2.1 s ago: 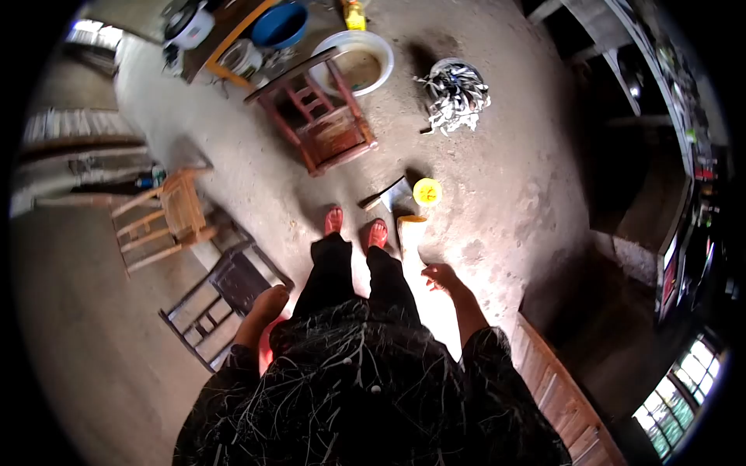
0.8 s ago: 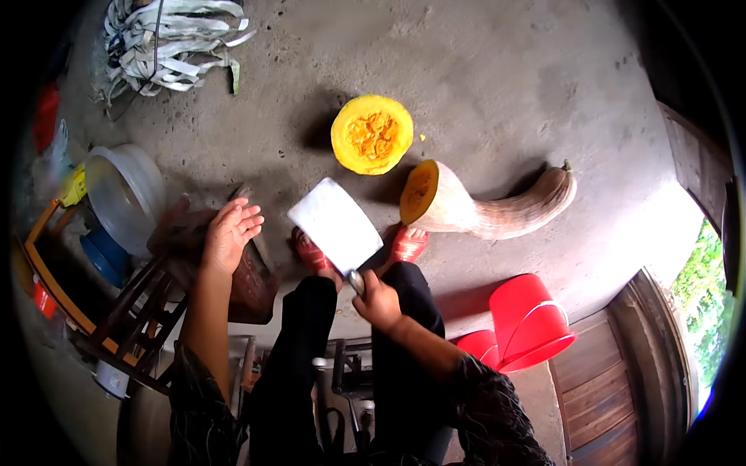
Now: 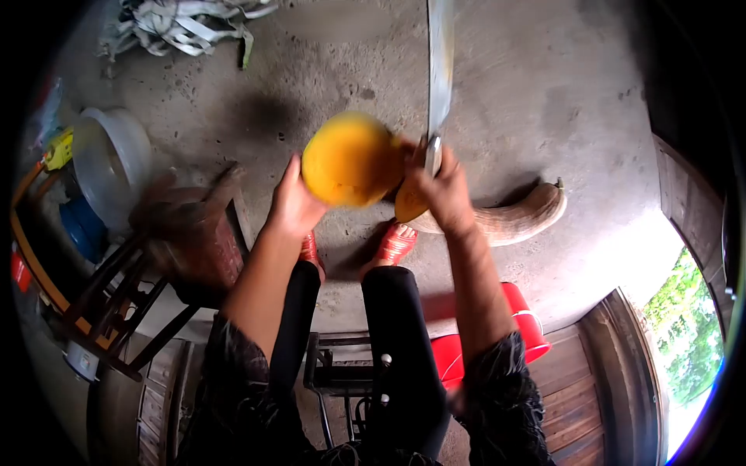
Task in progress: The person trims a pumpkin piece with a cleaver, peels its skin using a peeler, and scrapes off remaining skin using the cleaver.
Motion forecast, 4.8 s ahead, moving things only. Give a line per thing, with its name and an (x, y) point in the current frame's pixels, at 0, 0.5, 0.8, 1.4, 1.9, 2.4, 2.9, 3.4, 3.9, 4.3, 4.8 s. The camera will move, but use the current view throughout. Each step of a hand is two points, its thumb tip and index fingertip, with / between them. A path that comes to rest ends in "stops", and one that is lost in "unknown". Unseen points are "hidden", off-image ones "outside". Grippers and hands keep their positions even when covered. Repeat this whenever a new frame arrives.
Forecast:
steel cleaver: (439, 72) outside hidden hidden hidden hidden hidden hidden hidden hidden hidden
round pumpkin half: (352, 160) outside hidden hidden hidden hidden hidden hidden hidden hidden hidden
left hand: (295, 153)/(337, 146) outside unknown
right hand: (409, 170)/(407, 145) outside unknown

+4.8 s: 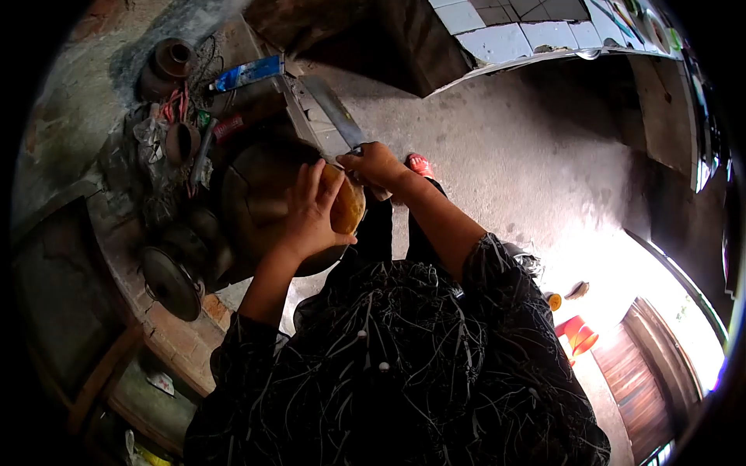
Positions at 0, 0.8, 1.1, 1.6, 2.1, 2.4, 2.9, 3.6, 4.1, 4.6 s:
steel cleaver: (333, 114) (353, 182) (433, 209) (443, 242) (344, 249) (334, 247) (332, 245) (326, 229) (332, 236) (330, 253)
round pumpkin half: (339, 203) (321, 229) (319, 231) (321, 231) (326, 237) (321, 216) (320, 214) (319, 221) (320, 228) (317, 248)
left hand: (350, 238)/(344, 171) (339, 252)/(313, 200) (337, 249)/(301, 201) (336, 252)/(302, 200) (346, 248)/(322, 215) (331, 247)/(323, 221) (333, 242)/(319, 208) (334, 231)/(325, 207) (340, 239)/(328, 206) (341, 255)/(317, 225)
right hand: (340, 161)/(354, 164) (363, 238)/(372, 236) (451, 241)/(464, 227) (451, 277)/(453, 270) (376, 287)/(374, 266) (365, 283)/(363, 261) (358, 285)/(363, 263) (353, 279)/(358, 253) (362, 285)/(361, 256) (357, 292)/(355, 269)

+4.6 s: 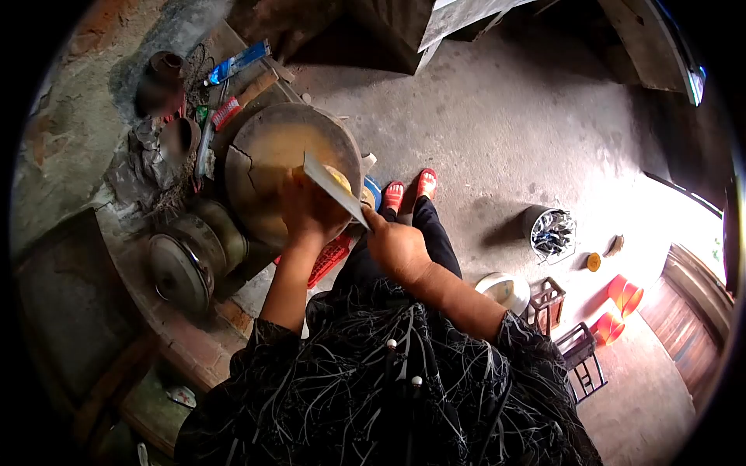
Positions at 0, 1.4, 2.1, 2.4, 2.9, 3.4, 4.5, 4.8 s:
steel cleaver: (335, 190) (338, 199) (327, 195) (327, 191) (317, 161) (362, 157) (341, 184) (344, 184)
left hand: (350, 200)/(319, 171) (345, 219)/(306, 171) (346, 220)/(330, 184) (351, 217)/(331, 177) (351, 212)/(313, 160) (350, 220)/(312, 167) stops
right hand: (372, 231)/(366, 206) (384, 238)/(376, 212) (373, 237)/(365, 207) (376, 234)/(367, 204) (358, 206)/(358, 194) (382, 201)/(384, 199) (376, 228)/(372, 206) (376, 227)/(373, 207)

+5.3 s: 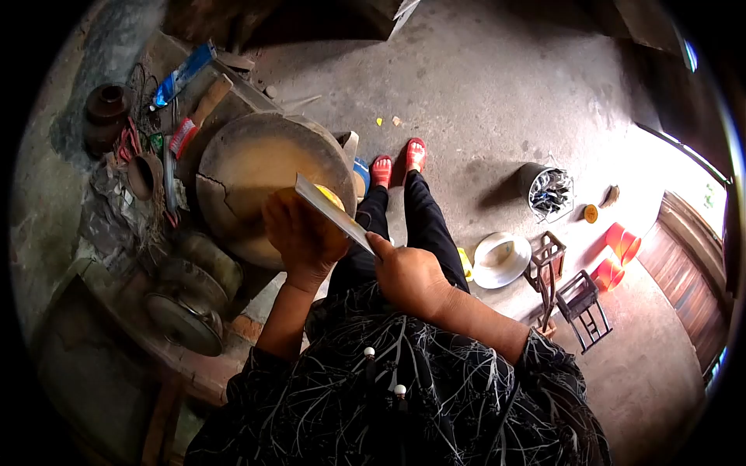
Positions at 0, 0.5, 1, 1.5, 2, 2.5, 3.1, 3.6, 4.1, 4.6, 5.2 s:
steel cleaver: (333, 214) (324, 181) (336, 227) (336, 228) (327, 228) (302, 203) (353, 216) (318, 222) (302, 188) (306, 185) (311, 183)
round pumpkin half: (315, 217) (316, 220) (311, 229) (311, 211) (311, 209) (307, 219) (312, 225) (312, 229) (309, 223) (307, 228) (304, 234)
left hand: (355, 239)/(291, 192) (353, 242)/(291, 201) (342, 259)/(295, 206) (341, 230)/(291, 202) (347, 231)/(295, 198) (353, 221)/(302, 188) (346, 232)/(287, 196) (346, 240)/(297, 199) (345, 224)/(292, 192) (352, 226)/(321, 200) (341, 240)/(300, 209)
right hand: (384, 265)/(376, 237) (369, 230)/(362, 218) (400, 264)/(384, 234) (396, 263)/(383, 230) (390, 257)/(373, 228) (362, 240)/(356, 211) (392, 254)/(387, 236) (378, 259)/(370, 238) (359, 226)/(353, 216) (346, 215)/(344, 205) (348, 216)/(352, 212)

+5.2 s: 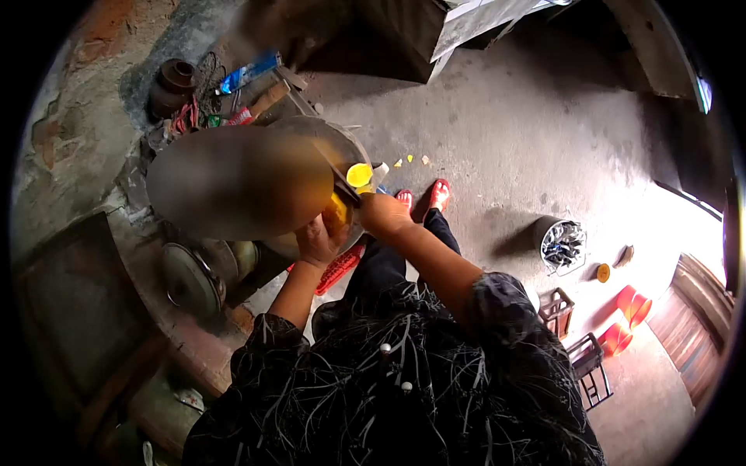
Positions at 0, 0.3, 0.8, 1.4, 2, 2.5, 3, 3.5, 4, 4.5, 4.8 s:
steel cleaver: (338, 178) (385, 174) (339, 211) (336, 184) (410, 175) (349, 214) (404, 199) (418, 208) (356, 229) (343, 213) (339, 213)
round pumpkin half: (323, 210) (320, 207) (319, 212) (317, 210) (315, 211) (314, 211) (305, 216) (321, 212) (342, 195) stops
left hand: (353, 222)/(325, 189) (339, 227)/(306, 193) (341, 231)/(303, 194) (345, 222)/(304, 191) (321, 238)/(289, 199) (319, 226)/(285, 203) (288, 237)/(285, 205) (306, 238)/(299, 196) (337, 212)/(319, 183) (348, 209)/(326, 184) (355, 205)/(335, 174)
right hand: (363, 212)/(368, 211) (396, 218)/(394, 208) (371, 252)/(367, 229) (365, 226)/(363, 221) (423, 213)/(424, 206) (389, 248)/(381, 227) (425, 238)/(423, 224) (433, 244)/(432, 234) (398, 261)/(390, 232) (393, 243)/(382, 211) (386, 241)/(378, 210)

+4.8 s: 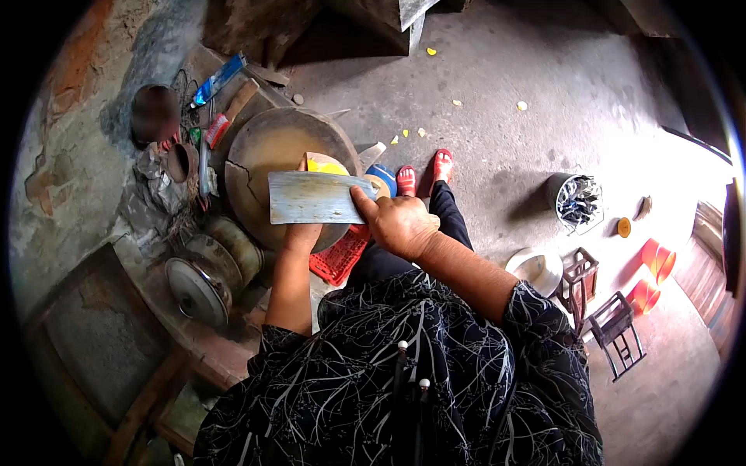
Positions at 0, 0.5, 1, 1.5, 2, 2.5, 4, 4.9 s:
steel cleaver: (317, 198) (308, 195) (300, 176) (326, 169) (312, 188) (308, 186) (423, 177) (433, 194)
round pumpkin half: (323, 177) (322, 171) (316, 172) (327, 187) (322, 176) (322, 176) (278, 202) (285, 177)
left hand: (335, 188)/(308, 159) (329, 186)/(308, 158) (323, 175)/(315, 161) (337, 194)/(316, 169) (350, 207)/(336, 188) (352, 204)/(344, 190) (258, 222)/(250, 201) (252, 180)/(251, 171)
right hand: (372, 220)/(358, 189) (366, 211)/(348, 180) (357, 193)/(341, 167) (381, 196)/(364, 170) (370, 209)/(354, 182) (361, 212)/(351, 183) (446, 219)/(454, 216) (447, 236)/(459, 232)

